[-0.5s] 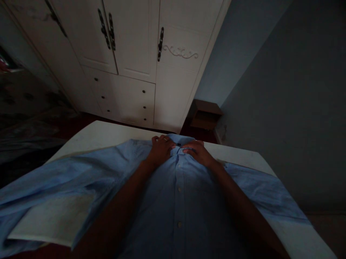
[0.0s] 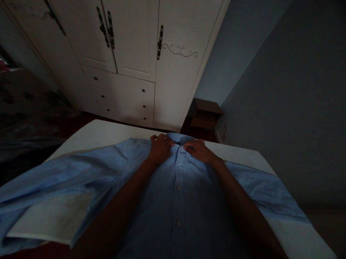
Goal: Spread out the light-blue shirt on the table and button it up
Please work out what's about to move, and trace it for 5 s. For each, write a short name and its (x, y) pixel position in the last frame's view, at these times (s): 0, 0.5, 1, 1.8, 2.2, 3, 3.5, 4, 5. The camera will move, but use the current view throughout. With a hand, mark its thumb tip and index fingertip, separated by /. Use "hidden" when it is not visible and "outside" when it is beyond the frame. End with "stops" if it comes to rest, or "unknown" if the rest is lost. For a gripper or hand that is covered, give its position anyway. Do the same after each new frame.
light-blue button-up shirt: (179, 199) (179, 199) (178, 199) (179, 198) (178, 195) (178, 189) stops
left hand: (172, 145)/(174, 146) (178, 153)/(181, 148) (178, 153)/(181, 145) (172, 143)/(170, 132) (167, 144)/(169, 141) (167, 132)/(168, 131) (162, 127)/(157, 133) (134, 138)/(133, 137) (145, 136)/(146, 134)
right hand: (183, 147)/(181, 149) (181, 148)/(179, 149) (180, 146)/(182, 153) (190, 139)/(189, 134) (191, 146)/(187, 140) (192, 137)/(192, 137) (190, 133)/(192, 134) (212, 155)/(215, 155) (207, 150)/(207, 149)

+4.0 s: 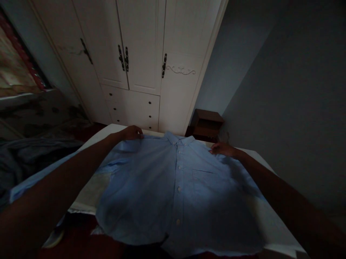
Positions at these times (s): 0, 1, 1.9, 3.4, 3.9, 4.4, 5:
left hand: (143, 137)/(141, 137) (151, 136)/(152, 135) (154, 129)/(148, 134) (149, 132)/(148, 133) (172, 134)/(169, 128) (178, 144)/(176, 137) (175, 154)/(166, 143)
right hand: (210, 151)/(213, 153) (206, 148)/(205, 147) (211, 143)/(209, 145) (195, 140)/(197, 143) (233, 156)/(236, 157) (259, 161)/(260, 166) (235, 167)/(232, 161)

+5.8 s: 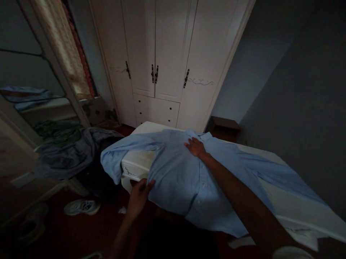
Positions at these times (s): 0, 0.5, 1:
left hand: (154, 181)/(152, 187) (153, 187)/(158, 190) (159, 198)/(154, 209)
right hand: (185, 143)/(188, 140) (183, 142)/(184, 138) (152, 141)/(155, 138)

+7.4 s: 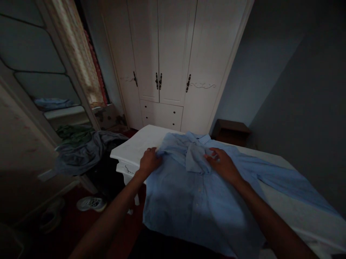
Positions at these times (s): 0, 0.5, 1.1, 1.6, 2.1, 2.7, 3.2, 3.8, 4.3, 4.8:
light-blue button-up shirt: (200, 183) (199, 183) (196, 181) (194, 180) (198, 180) (197, 177) (197, 177) (194, 176) (197, 177) (198, 167)
left hand: (160, 156)/(157, 149) (156, 154)/(158, 145) (157, 153)/(159, 143) (154, 150)/(157, 144) (154, 151)/(156, 145) (151, 156)/(158, 156) (150, 157)/(157, 157) (158, 154)/(156, 157) stops
right hand: (206, 155)/(208, 150) (191, 152)/(188, 146) (234, 171)/(242, 165) (248, 239)/(242, 228) (209, 250)/(206, 241) (205, 211)/(208, 227) (226, 243)/(225, 245) (195, 191)/(192, 194) unknown

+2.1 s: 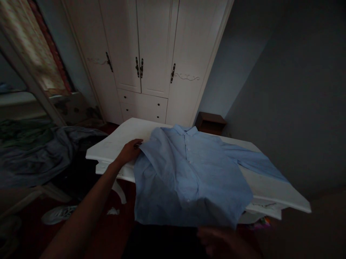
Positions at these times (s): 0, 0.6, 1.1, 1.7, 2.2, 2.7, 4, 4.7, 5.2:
light-blue button-up shirt: (189, 171) (189, 169) (189, 169) (188, 169) (189, 169) (189, 160) (193, 165) (190, 166) (192, 163)
left hand: (142, 148)/(144, 141) (139, 153)/(147, 152) (138, 154)/(146, 153) (147, 150)/(145, 153) (146, 150)/(145, 151) (146, 150)/(145, 150) (141, 148)/(143, 147) (143, 156)/(151, 152) (144, 160)/(148, 152)
right hand: (207, 234)/(201, 226) (198, 200)/(201, 213) (218, 223)/(217, 225) (193, 184)/(189, 187) unknown

